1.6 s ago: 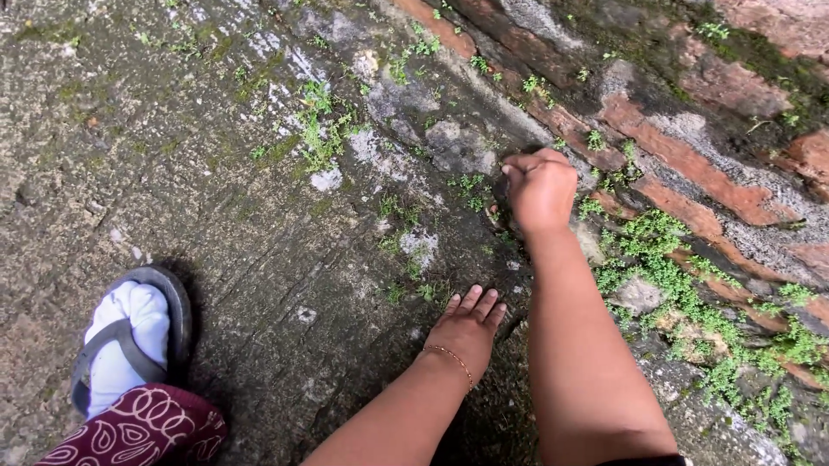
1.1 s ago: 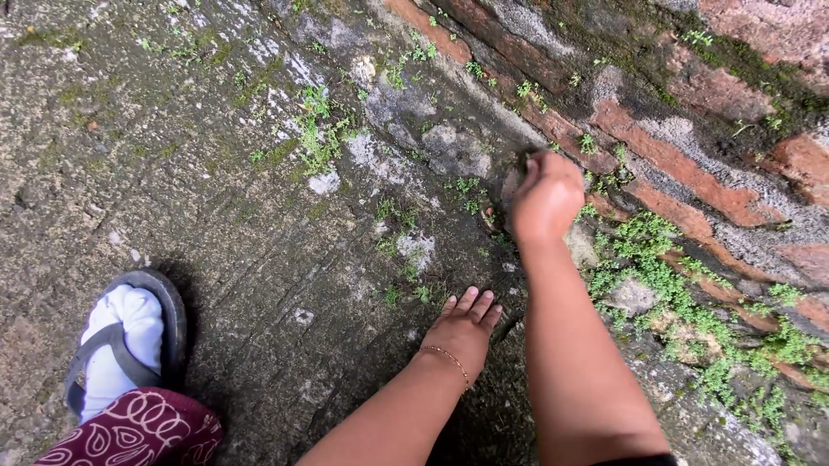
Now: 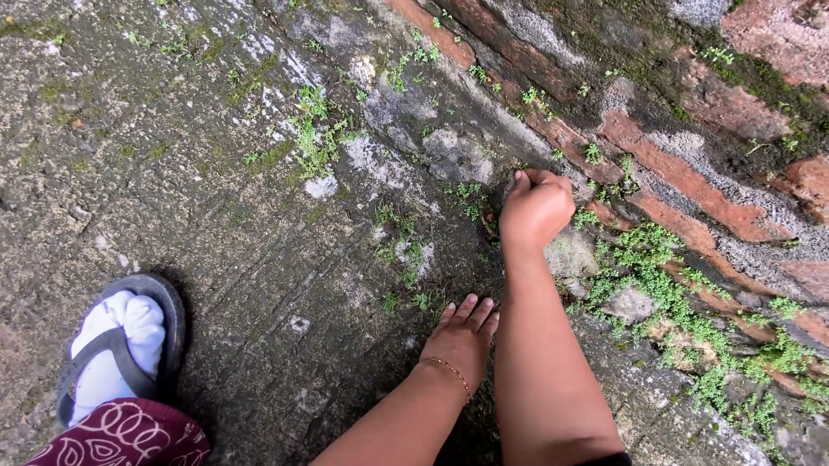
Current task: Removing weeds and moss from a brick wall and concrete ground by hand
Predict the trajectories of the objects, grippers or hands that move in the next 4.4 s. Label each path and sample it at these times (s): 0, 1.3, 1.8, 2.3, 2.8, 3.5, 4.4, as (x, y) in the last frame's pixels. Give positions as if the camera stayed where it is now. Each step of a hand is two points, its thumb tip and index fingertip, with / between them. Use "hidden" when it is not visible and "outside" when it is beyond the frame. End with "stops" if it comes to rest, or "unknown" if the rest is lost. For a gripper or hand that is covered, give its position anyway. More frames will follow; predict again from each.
left hand: (477, 344)/(495, 314) (475, 352)/(498, 316) (478, 350)/(499, 314) (482, 348)/(493, 310) (484, 346)/(496, 311) (471, 344)/(497, 317) (492, 210)/(480, 174)
right hand: (523, 176)/(525, 177) (486, 190)/(476, 202) (461, 199)/(483, 195) (474, 195)/(483, 190) (465, 218)/(457, 210) (591, 265)/(582, 261) (595, 257)/(588, 249)

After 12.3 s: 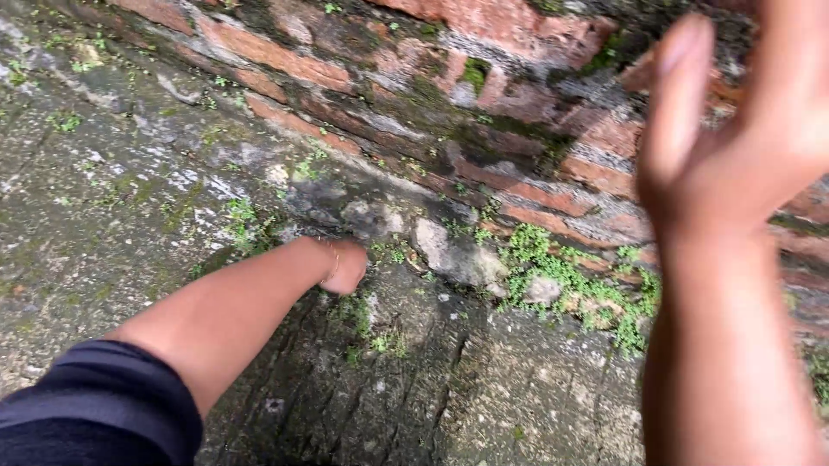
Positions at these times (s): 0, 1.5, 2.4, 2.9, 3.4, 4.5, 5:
left hand: (348, 282)/(337, 286) (479, 296)/(478, 290) (463, 281)/(465, 276) (457, 280)/(459, 274) (456, 279)/(458, 273) (457, 210)/(448, 191) (450, 196)/(451, 190)

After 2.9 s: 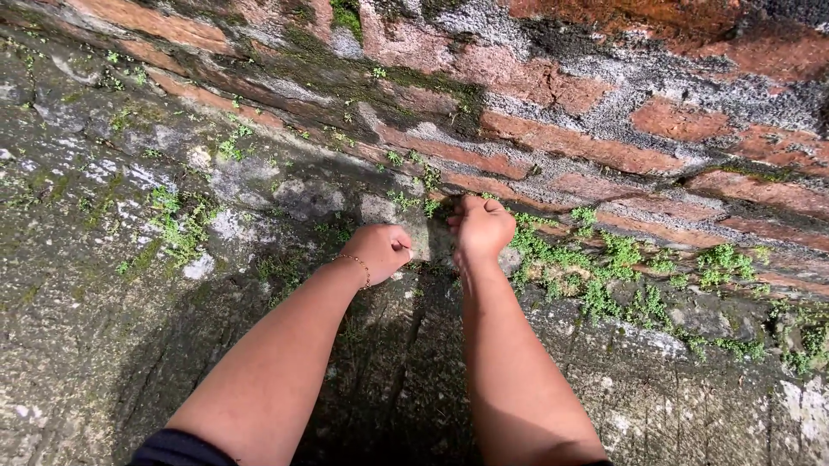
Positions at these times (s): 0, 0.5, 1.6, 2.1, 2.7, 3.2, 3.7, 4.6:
left hand: (407, 256)/(412, 250) (406, 256)/(409, 249) (397, 182)/(384, 162) (390, 167)/(389, 160) (398, 214)/(400, 211) (406, 315)/(409, 314) (447, 326)/(443, 315) (453, 331)/(449, 321)
right hand: (466, 203)/(463, 206) (461, 219)/(471, 222) (414, 264)/(412, 251) (424, 274)/(426, 262) (428, 267)/(428, 263) (488, 247)/(487, 248) (497, 241)/(519, 240) (506, 238)/(510, 239)

